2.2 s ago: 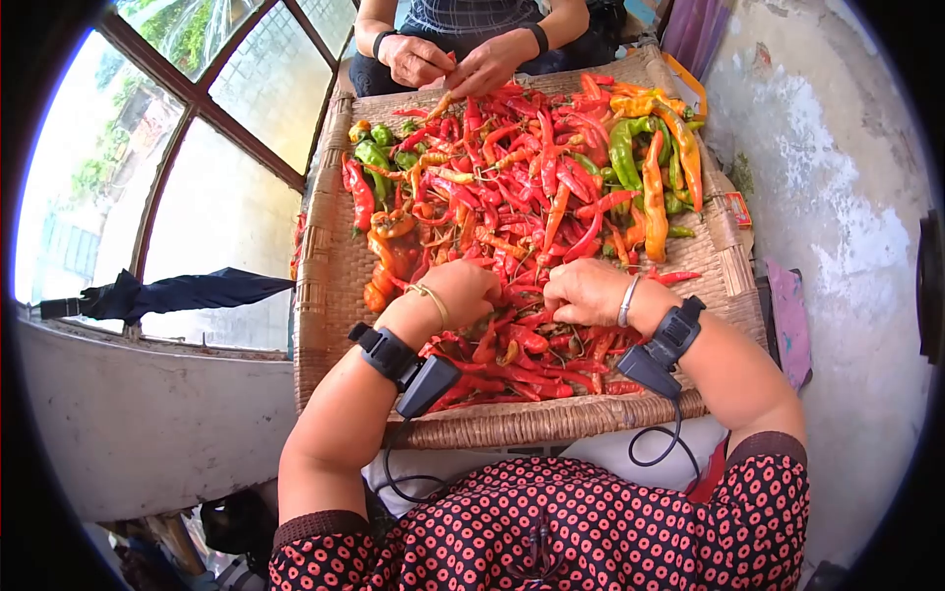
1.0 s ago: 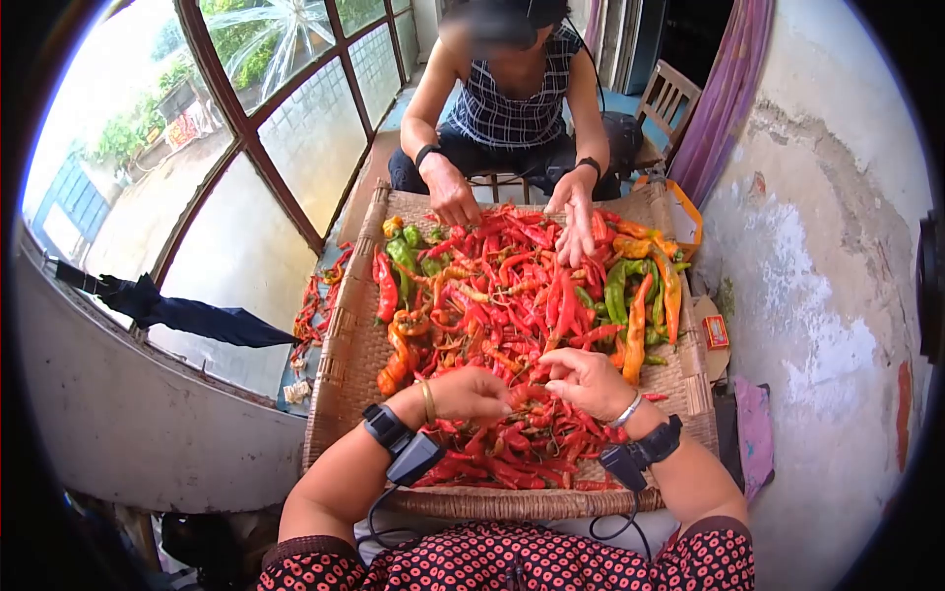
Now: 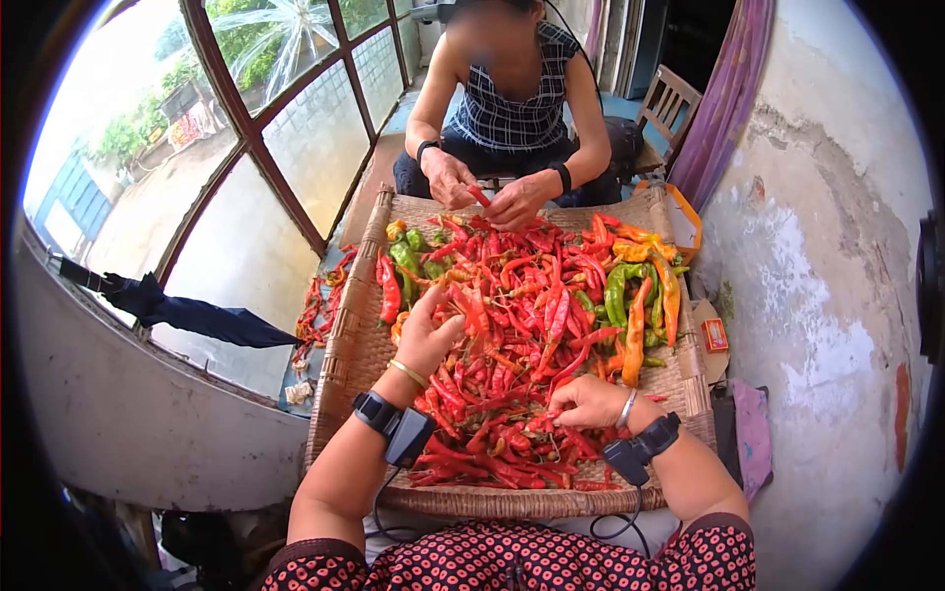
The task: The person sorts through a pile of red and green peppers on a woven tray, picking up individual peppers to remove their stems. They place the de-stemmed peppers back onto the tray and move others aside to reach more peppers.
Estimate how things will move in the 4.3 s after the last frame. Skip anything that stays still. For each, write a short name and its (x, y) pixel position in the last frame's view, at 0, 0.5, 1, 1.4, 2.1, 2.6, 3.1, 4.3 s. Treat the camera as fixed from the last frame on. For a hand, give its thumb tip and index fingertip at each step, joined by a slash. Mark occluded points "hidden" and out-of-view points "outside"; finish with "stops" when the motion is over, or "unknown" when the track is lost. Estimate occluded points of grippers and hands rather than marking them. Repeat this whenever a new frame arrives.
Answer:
red chili pepper: hidden (541, 409) (492, 353) hidden hidden hidden hidden hidden
left hand: (464, 320)/(458, 297) (528, 430)/(524, 432) (496, 353)/(506, 368) (449, 278)/(459, 277) (536, 402)/(541, 396) (532, 385)/(532, 387) (495, 359)/(499, 350) (536, 404)/(536, 390)
right hand: (560, 423)/(556, 415) (550, 414)/(543, 418) (579, 355)/(573, 343) (555, 450)/(543, 430) (552, 427)/(549, 419) (530, 385)/(523, 377) (531, 426)/(523, 403) (538, 381)/(537, 383)

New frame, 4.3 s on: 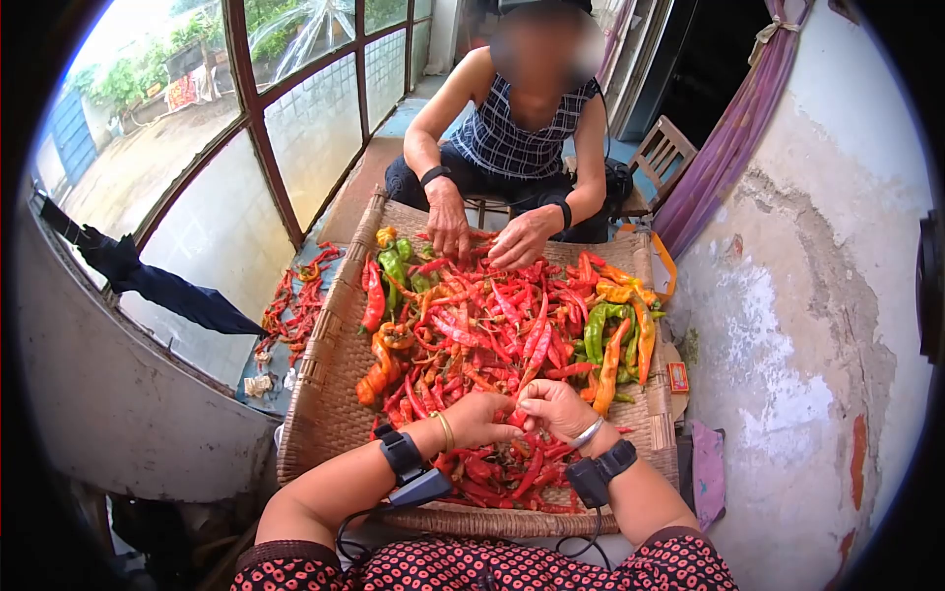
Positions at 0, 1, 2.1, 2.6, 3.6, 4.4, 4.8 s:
curved red pepper: hidden hidden (526, 401) (515, 406) (508, 298) (504, 314) (504, 314)
red chili pepper: hidden hidden hidden hidden hidden (505, 408) (473, 306)
left hand: (517, 428)/(517, 414) (487, 458)/(493, 451) (519, 416)/(521, 422) (511, 393)/(516, 416) (436, 305)/(430, 291) (508, 418)/(516, 409) (465, 327)/(464, 311)
right hand: (520, 406)/(519, 407) (517, 443)/(512, 426) (519, 395)/(519, 396) (518, 401)/(518, 398) (515, 411)/(516, 397) (515, 411)/(518, 406) (523, 396)/(525, 380)

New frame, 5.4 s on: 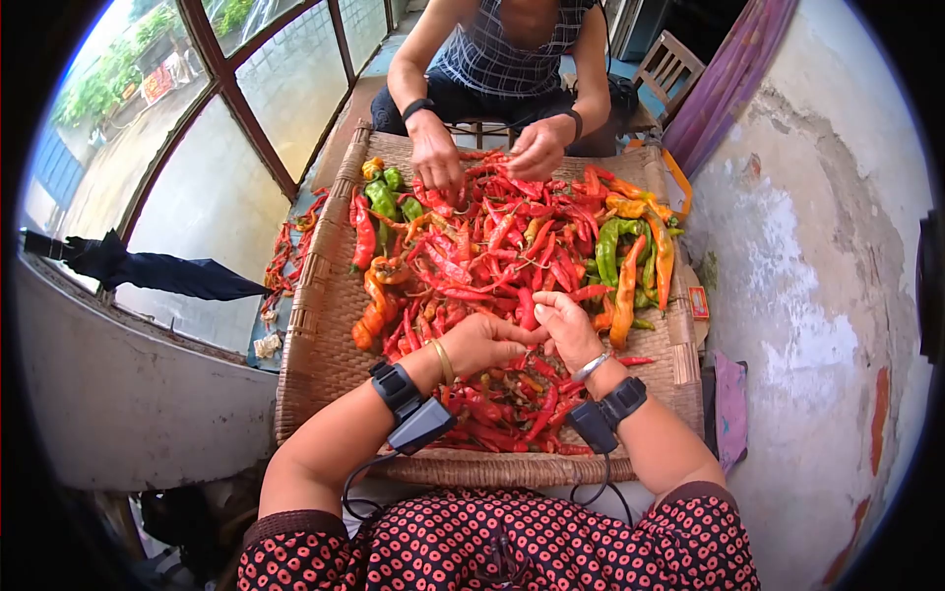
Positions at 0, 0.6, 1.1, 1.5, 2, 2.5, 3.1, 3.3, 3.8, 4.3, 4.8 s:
red chili pepper: (527, 313) (464, 247) hidden hidden hidden hidden hidden hidden hidden hidden hidden
plump red pepper: hidden hidden hidden hidden hidden hidden (526, 352) (484, 284) hidden hidden hidden
left hand: (521, 349)/(530, 341) (466, 293)/(461, 248) (460, 335)/(466, 317) (474, 291)/(476, 286) (480, 328)/(494, 312) (458, 234)/(461, 221) (507, 369)/(507, 368) (479, 275)/(484, 284) (497, 368)/(504, 349) (496, 367)/(496, 359) (520, 352)/(521, 349)
right hand: (537, 308)/(534, 300) (535, 317)/(535, 305) (521, 364)/(516, 337) (524, 379)/(528, 372) (519, 401)/(520, 387) (526, 393)/(523, 390) (541, 329)/(530, 331) (536, 321)/(529, 323) (511, 375)/(513, 355) (513, 391)/(518, 375) (531, 335)/(521, 332)

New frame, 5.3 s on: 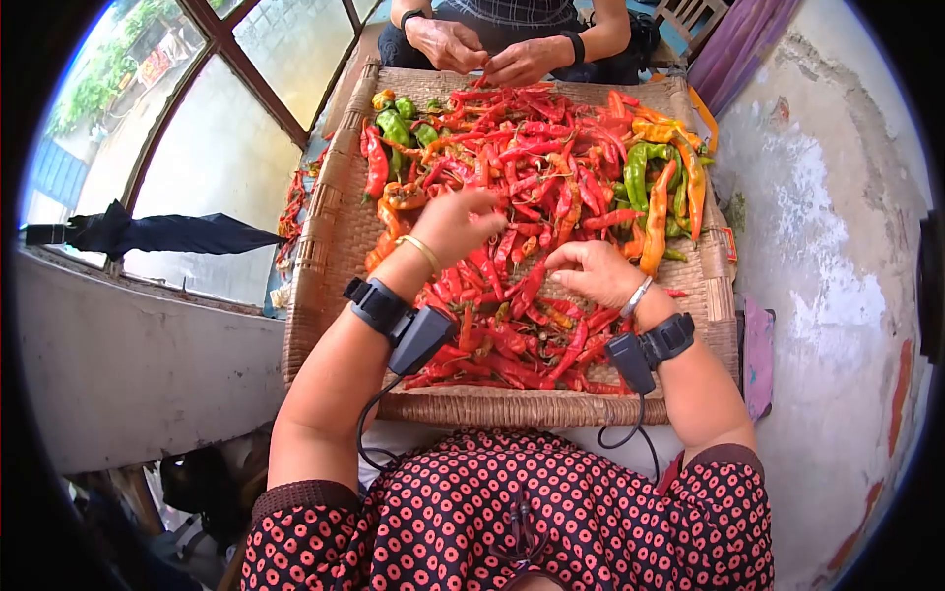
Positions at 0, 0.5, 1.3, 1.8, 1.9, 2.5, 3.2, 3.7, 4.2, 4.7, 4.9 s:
red chili pepper: hidden hidden (571, 320) (597, 328) (598, 329) (588, 233) hidden hidden hidden hidden hidden
left hand: (503, 217)/(494, 199) (528, 275)/(537, 256) (551, 338)/(553, 320) (585, 342)/(582, 328) (585, 337)/(581, 326) (583, 247)/(576, 247) (573, 231)/(579, 227) (565, 320)/(572, 317) (584, 267)/(589, 246) (526, 201)/(515, 177) (543, 230)/(541, 216)
right hand: (553, 278)/(551, 269) (609, 372)/(603, 367) (614, 336)/(609, 306) (611, 326)/(611, 318) (609, 323)/(610, 312) (617, 344)/(615, 332) (627, 291)/(630, 290) (652, 249)/(648, 251) (603, 256)/(595, 251) (607, 478)/(628, 467) (619, 582)/(621, 567)

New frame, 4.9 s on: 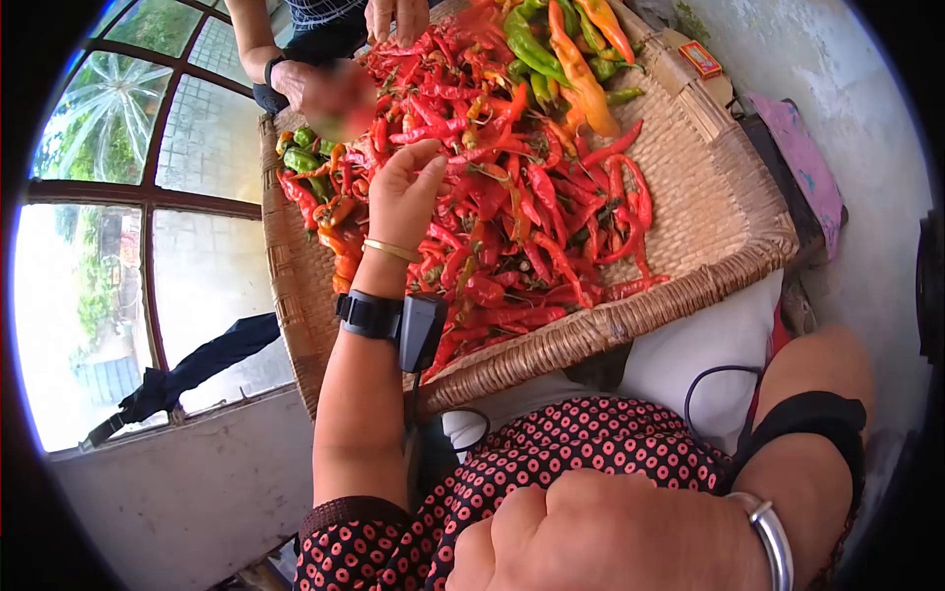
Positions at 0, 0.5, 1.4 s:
left hand: (439, 160)/(437, 147) (470, 178)/(468, 165) (426, 145)/(439, 143)
right hand: outside outside (552, 187)/(545, 168)

